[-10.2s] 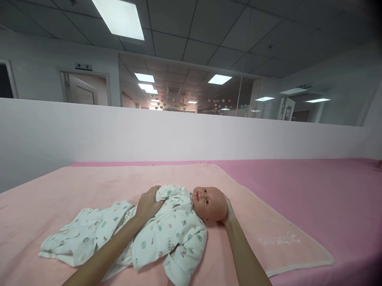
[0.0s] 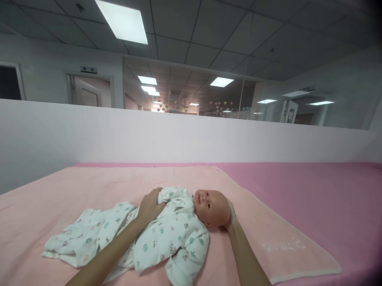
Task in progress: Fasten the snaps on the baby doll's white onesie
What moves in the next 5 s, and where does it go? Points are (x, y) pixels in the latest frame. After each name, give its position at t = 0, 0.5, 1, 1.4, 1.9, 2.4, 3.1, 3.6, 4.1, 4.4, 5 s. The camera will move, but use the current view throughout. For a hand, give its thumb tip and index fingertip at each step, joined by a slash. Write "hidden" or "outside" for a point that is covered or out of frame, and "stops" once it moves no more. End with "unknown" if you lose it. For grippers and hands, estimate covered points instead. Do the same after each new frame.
right hand: (209, 201)/(204, 201) (209, 201)/(204, 200) (210, 201)/(206, 200) (210, 201)/(206, 201) (210, 201)/(205, 200) (210, 201)/(205, 201) (208, 200)/(199, 199) (206, 201)/(195, 198) (208, 200)/(200, 198) (209, 200)/(207, 197) (210, 200)/(202, 199)

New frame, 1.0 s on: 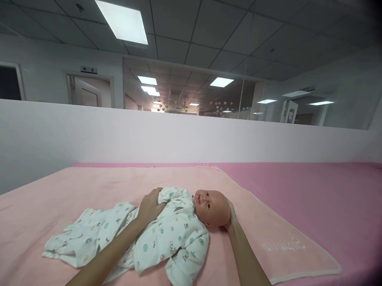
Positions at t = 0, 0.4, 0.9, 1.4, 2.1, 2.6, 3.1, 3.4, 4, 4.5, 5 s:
right hand: (210, 201)/(206, 200) (210, 202)/(206, 201) (210, 201)/(205, 200) (210, 201)/(205, 201) (208, 200)/(199, 199) (206, 201)/(196, 198) (208, 201)/(200, 198) (209, 200)/(207, 197) (210, 200)/(202, 199) stops

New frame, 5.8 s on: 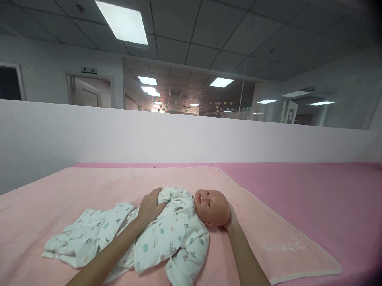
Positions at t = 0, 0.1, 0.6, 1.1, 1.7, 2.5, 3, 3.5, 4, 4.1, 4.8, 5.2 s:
right hand: (207, 201)/(198, 197) (208, 201)/(198, 197) (208, 200)/(199, 197) (206, 201)/(196, 197) (209, 200)/(199, 196) (198, 197)/(186, 199) (208, 201)/(197, 200) (203, 201)/(193, 204) (201, 203)/(191, 207) (205, 201)/(194, 202) (207, 200)/(197, 201) (211, 199)/(199, 199)

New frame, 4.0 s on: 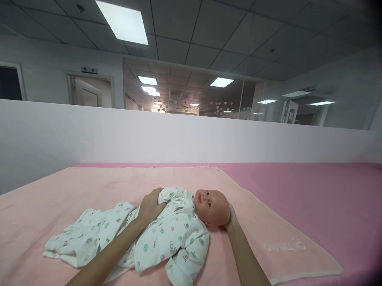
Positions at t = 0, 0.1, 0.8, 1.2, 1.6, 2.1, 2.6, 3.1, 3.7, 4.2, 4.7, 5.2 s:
right hand: (201, 203)/(191, 207) (205, 201)/(195, 202) (208, 200)/(197, 201) (212, 199)/(199, 199) (209, 200)/(199, 203) (210, 199)/(199, 200) (203, 200)/(192, 203) (207, 198)/(198, 196) (212, 197)/(202, 201) (208, 199)/(196, 200) (205, 199)/(197, 201) (209, 200)/(196, 201)

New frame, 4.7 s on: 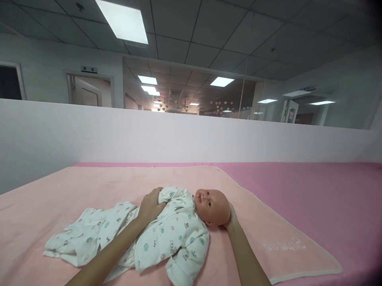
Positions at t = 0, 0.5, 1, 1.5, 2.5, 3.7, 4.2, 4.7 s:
right hand: (205, 199)/(197, 201) (209, 199)/(196, 201) (207, 199)/(196, 201) (210, 199)/(199, 202) (209, 200)/(202, 198) (209, 192)/(200, 194) (209, 199)/(202, 197) (205, 204)/(205, 200)

